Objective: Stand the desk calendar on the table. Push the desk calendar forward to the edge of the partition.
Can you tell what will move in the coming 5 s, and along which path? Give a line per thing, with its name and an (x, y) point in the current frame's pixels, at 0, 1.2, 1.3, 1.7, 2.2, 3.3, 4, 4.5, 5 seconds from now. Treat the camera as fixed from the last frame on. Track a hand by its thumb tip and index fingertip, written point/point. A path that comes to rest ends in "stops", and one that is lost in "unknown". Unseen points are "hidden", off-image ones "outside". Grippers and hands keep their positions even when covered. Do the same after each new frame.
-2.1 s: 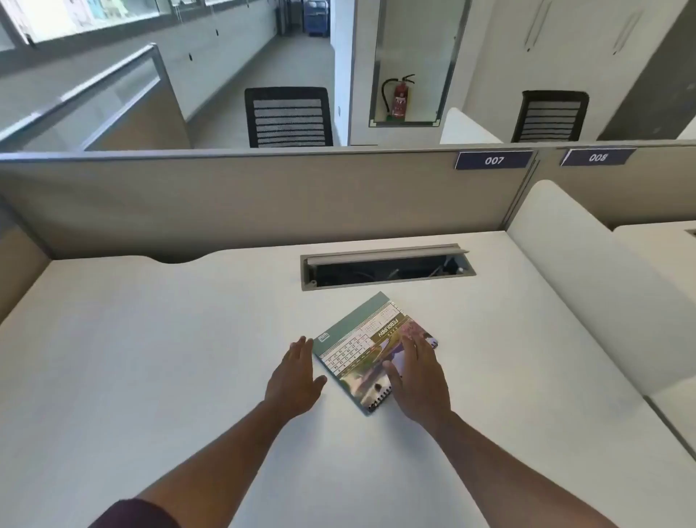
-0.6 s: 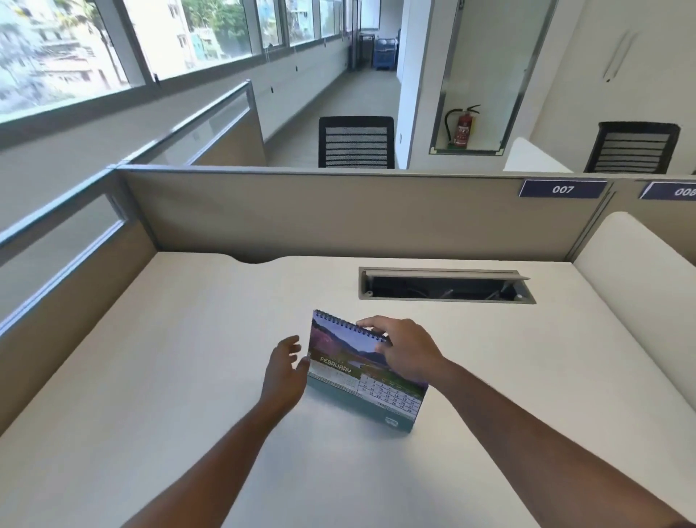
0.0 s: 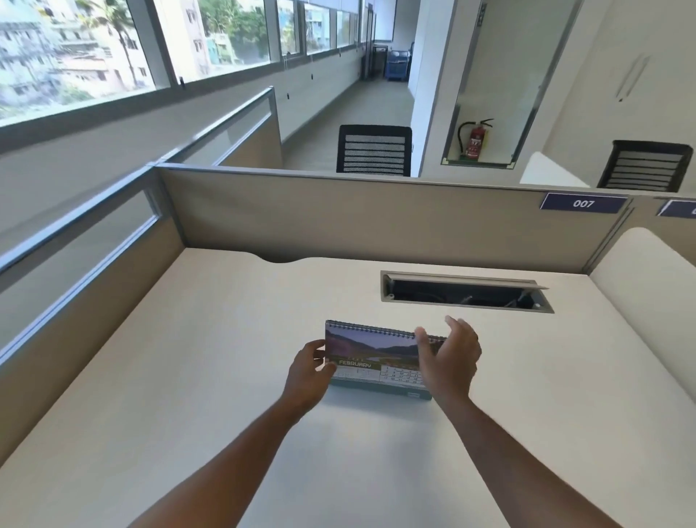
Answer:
spiral-bound desk calendar: (381, 359) (368, 357) (368, 357) (367, 358) (367, 357) (321, 324) (313, 280) stops
left hand: (330, 365)/(328, 347) (294, 375)/(321, 363) (293, 367)/(312, 361) (308, 374)/(302, 373) (311, 369)/(309, 370) (261, 337)/(276, 339) (265, 287)/(276, 291) (271, 290)/(283, 292) (269, 292)/(284, 289)
right hand: (419, 333)/(442, 330) (420, 383)/(409, 373) (426, 376)/(415, 367) (422, 377)/(422, 375) (423, 372)/(418, 372) (366, 331)/(355, 333) (354, 282)/(346, 287) stops

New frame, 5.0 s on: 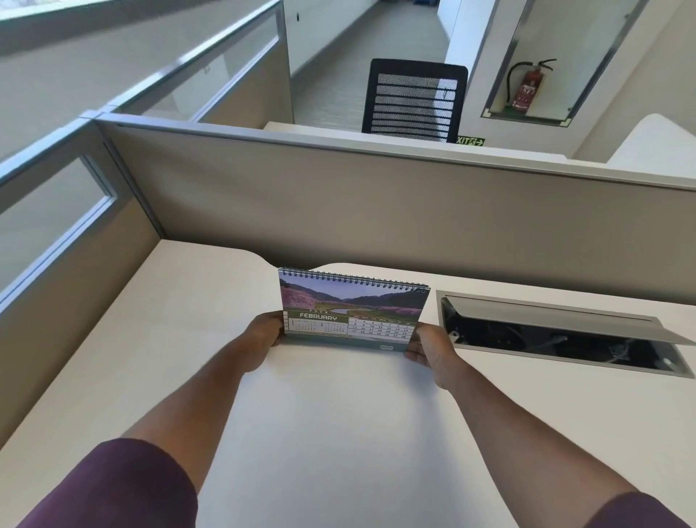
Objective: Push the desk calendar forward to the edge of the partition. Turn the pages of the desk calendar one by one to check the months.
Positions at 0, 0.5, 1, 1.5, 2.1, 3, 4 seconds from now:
left hand: (278, 325)/(300, 320) (275, 328)/(298, 319) (269, 340)/(280, 318) (282, 364)/(286, 329) (279, 367)/(280, 326) (287, 337)/(280, 324) (260, 290)/(277, 314)
right hand: (410, 327)/(399, 331) (408, 320)/(399, 326) (420, 352)/(415, 339) (408, 363)/(405, 342) (408, 369)/(405, 342) (399, 351)/(409, 352) (442, 301)/(432, 322)

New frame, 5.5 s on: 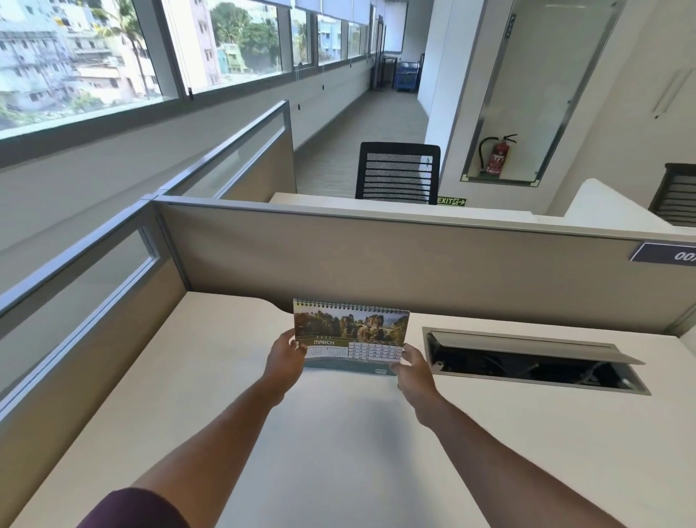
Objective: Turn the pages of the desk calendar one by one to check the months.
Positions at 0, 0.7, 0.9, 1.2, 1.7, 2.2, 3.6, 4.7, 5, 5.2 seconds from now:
left hand: (301, 345)/(299, 331) (294, 352)/(291, 353) (289, 345)/(292, 352) (268, 299)/(296, 313) (307, 326)/(308, 298) (314, 346)/(306, 298) (299, 350)/(294, 353) (292, 288)/(310, 288) (298, 300)/(308, 296) (296, 306)/(296, 288)
right hand: (394, 365)/(400, 347) (390, 360)/(400, 366) (396, 353)/(399, 363) (429, 302)/(405, 318) (397, 320)/(393, 302) (389, 327)/(396, 303) (392, 356)/(408, 356) (416, 297)/(398, 297) (405, 326)/(397, 305) (406, 334)/(403, 305)

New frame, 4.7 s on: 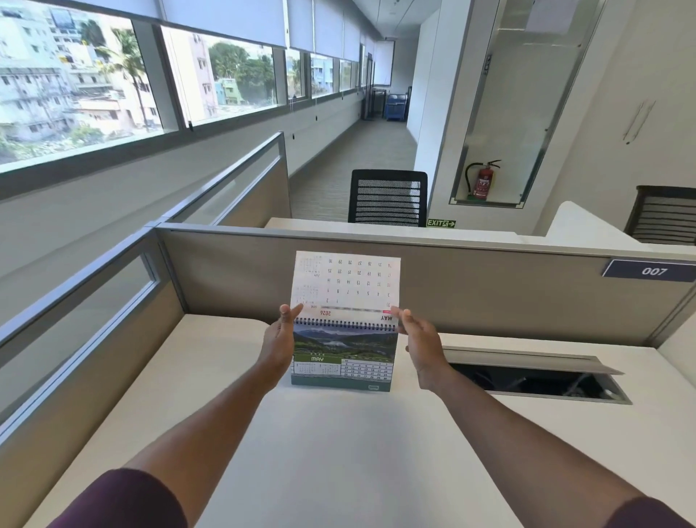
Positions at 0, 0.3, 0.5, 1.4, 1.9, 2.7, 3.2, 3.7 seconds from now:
left hand: (287, 306)/(304, 307) (293, 318)/(303, 315) (291, 324)/(291, 307) (298, 347)/(300, 348) (290, 368)/(287, 365) (276, 306)/(298, 306) (296, 321)/(304, 317) (302, 329)/(300, 317)
right hand: (403, 313)/(386, 313) (394, 342)/(386, 322) (395, 349)/(392, 322) (385, 365)/(392, 354) (384, 368)/(395, 364) (404, 313)/(385, 311) (388, 344)/(382, 322) (389, 346)/(388, 318)

